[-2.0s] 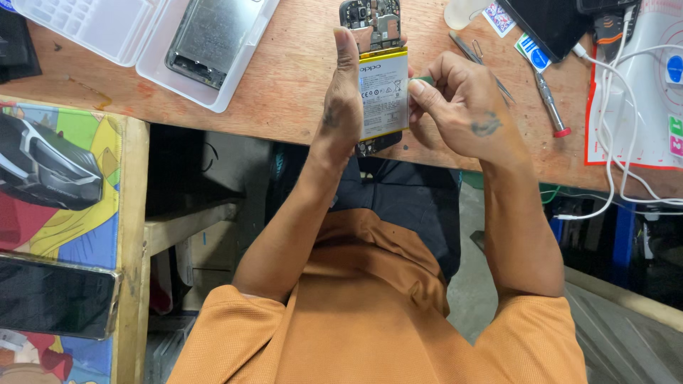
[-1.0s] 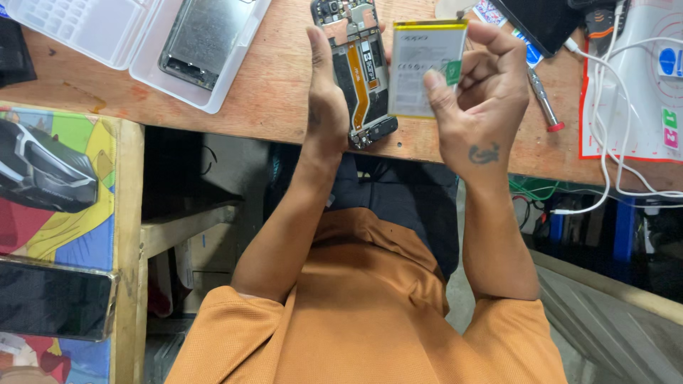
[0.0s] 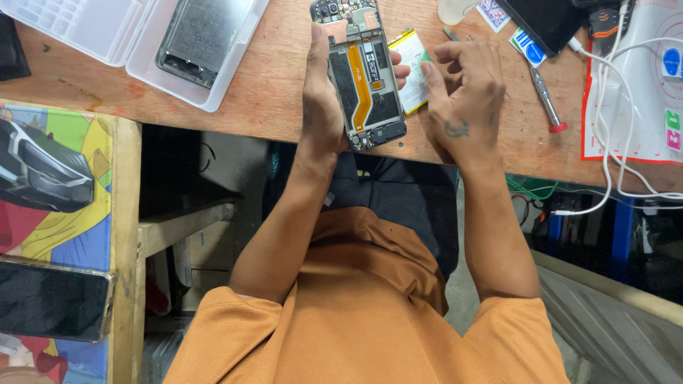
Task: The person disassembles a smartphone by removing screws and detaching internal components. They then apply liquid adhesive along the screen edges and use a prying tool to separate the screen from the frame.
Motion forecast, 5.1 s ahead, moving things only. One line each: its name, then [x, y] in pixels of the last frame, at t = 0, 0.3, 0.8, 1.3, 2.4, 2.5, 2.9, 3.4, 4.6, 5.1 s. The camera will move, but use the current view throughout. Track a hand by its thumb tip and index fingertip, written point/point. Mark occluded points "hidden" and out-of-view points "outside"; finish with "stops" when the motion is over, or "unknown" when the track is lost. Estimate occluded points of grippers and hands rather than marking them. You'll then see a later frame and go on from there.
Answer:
opened phone chassis with orange flex cable: [360, 71] [360, 71] [362, 69] [359, 63] [363, 23] [367, 21] [370, 32] [380, 20] stops
white and yellow OPPO battery: [412, 70] [426, 53] stops
left hand: [311, 39]/[385, 42] [308, 40]/[383, 40] [318, 37]/[378, 32] [331, 42]/[380, 32] [366, 46]/outside [371, 44]/outside [371, 53]/[332, 2] outside outside outside
right hand: [430, 64]/[434, 55] [403, 119]/[416, 86] [382, 130]/[404, 84] [404, 132]/[415, 95] [422, 69]/[431, 56] [421, 69]/[432, 54] [419, 67]/[430, 54] [426, 64]/[436, 54] stops

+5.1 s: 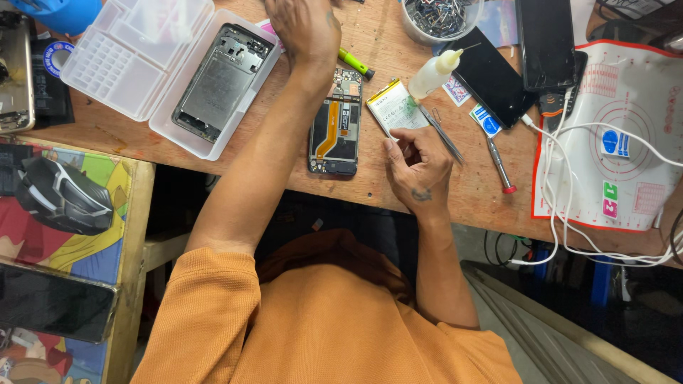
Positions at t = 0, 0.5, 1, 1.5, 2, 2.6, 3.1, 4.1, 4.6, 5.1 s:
silver screwdriver with red cap: [498, 163] [498, 163] [498, 160] [459, 165] [425, 123] [415, 127] [397, 157] [385, 160] [378, 162] hidden
right hand: [386, 141]/[393, 131] [388, 142]/[395, 133] [496, 161]/[510, 157] [461, 165]/[472, 163] [415, 119]/[443, 93] [411, 120]/[434, 98] [394, 153]/[413, 124] [382, 157]/[399, 131] [373, 161]/[389, 133] [334, 168]/[330, 151]

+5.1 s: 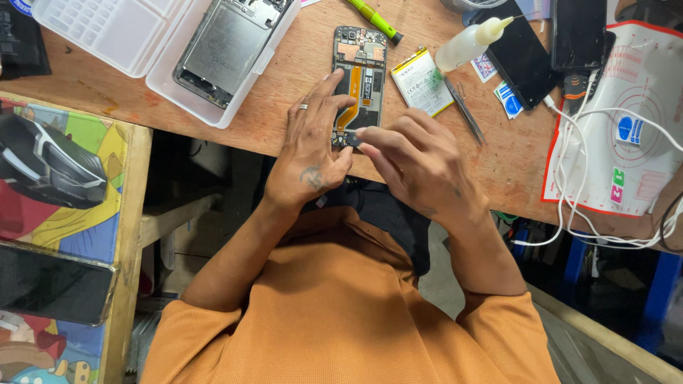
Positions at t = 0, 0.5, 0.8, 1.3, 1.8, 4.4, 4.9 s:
opened phone chassis with orange flex cable: [359, 87] [356, 93] [355, 93] [356, 92] [363, 92] [430, 96] [430, 96]
silver screwdriver with red cap: hidden hidden hidden [388, 141] [398, 143] [459, 101] [464, 126]
left hand: [348, 153]/[350, 100] [347, 153]/[348, 101] [348, 154]/[348, 102] [350, 155]/[348, 102] [352, 156]/[351, 102] outside [406, 118]/[397, 124]
right hand: [364, 144]/[364, 125] [359, 145]/[365, 136] [365, 143]/[374, 126] [373, 159]/[374, 126] [389, 151]/[389, 135] [441, 96]/[461, 90] [452, 122]/[473, 119]

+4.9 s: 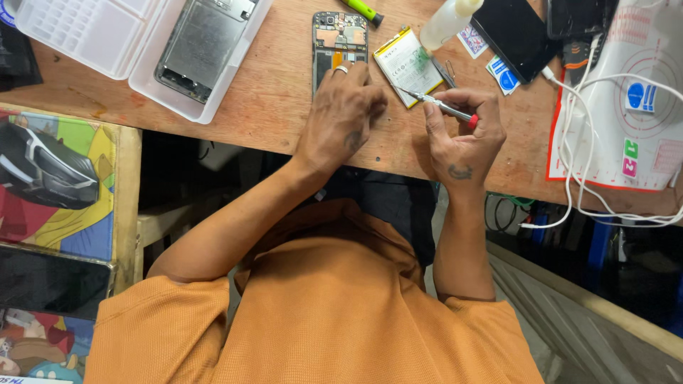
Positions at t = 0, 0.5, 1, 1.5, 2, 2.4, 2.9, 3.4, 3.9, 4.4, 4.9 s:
silver screwdriver with red cap: [440, 106] [449, 124] [447, 122] [441, 122] [429, 114] [430, 115] [434, 123] stops
left hand: [384, 103]/[375, 110] [364, 107]/[366, 103] [380, 117]/[371, 114] [365, 115]/[363, 103] [361, 118]/[362, 105] [364, 118]/[360, 103] [379, 121]/[372, 113] [380, 121]/[375, 110] [376, 124]/[370, 120] stops
right hand: [428, 102]/[448, 98] [439, 121]/[463, 111] [437, 121]/[466, 110] [431, 120]/[458, 108] [422, 114]/[445, 100] [421, 113]/[445, 104] [429, 120]/[458, 109] stops

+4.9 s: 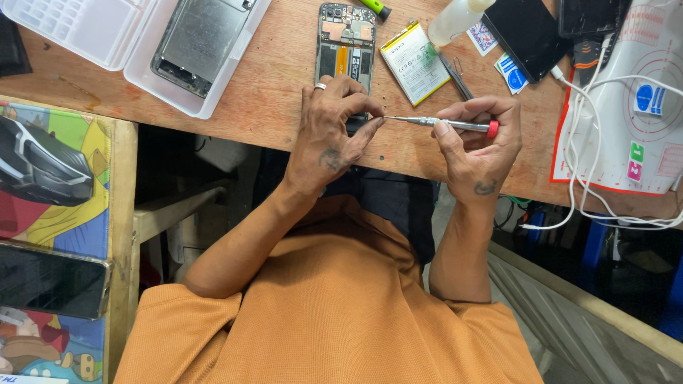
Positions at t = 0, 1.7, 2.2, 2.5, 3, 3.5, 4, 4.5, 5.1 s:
silver screwdriver with red cap: [445, 123] [461, 122] [460, 122] [470, 120] [472, 124] [467, 124] [455, 122] [449, 119] [446, 124]
right hand: [441, 121]/[472, 105] [454, 118]/[482, 110] [454, 116]/[479, 109] [464, 116]/[493, 109] [467, 120]/[498, 114] [462, 119]/[492, 112] [448, 116]/[477, 109] [444, 114]/[471, 107] [443, 119]/[469, 112]

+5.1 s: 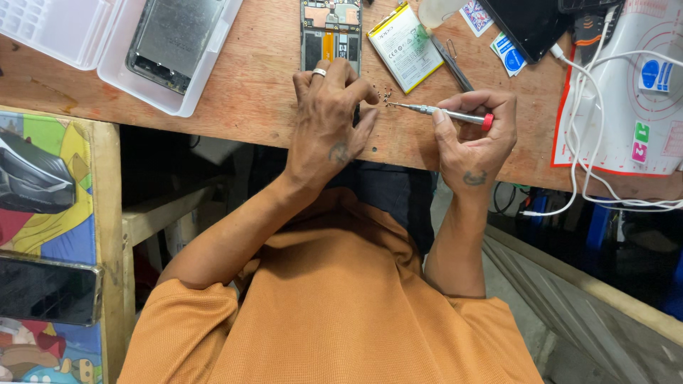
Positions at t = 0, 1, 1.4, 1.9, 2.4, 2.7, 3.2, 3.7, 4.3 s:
silver screwdriver with red cap: [444, 113] [448, 111] [448, 109] [449, 106] [452, 109] [456, 111] [454, 114] [459, 115] [459, 118]
left hand: [380, 112]/[374, 102] [377, 107]/[374, 99] [373, 105]/[368, 85] [372, 99]/[366, 81] [393, 103]/[388, 95] [384, 103]/[385, 93] [370, 90]/[374, 84] [402, 119]/[392, 106] [398, 117]/[394, 106]
right hand: [441, 107]/[469, 99] [441, 104]/[469, 96] [443, 105]/[470, 96] [445, 102]/[472, 96] [447, 105]/[480, 95] [451, 106]/[483, 97] [448, 111]/[477, 102] [458, 113]/[492, 98] [455, 115]/[489, 104]

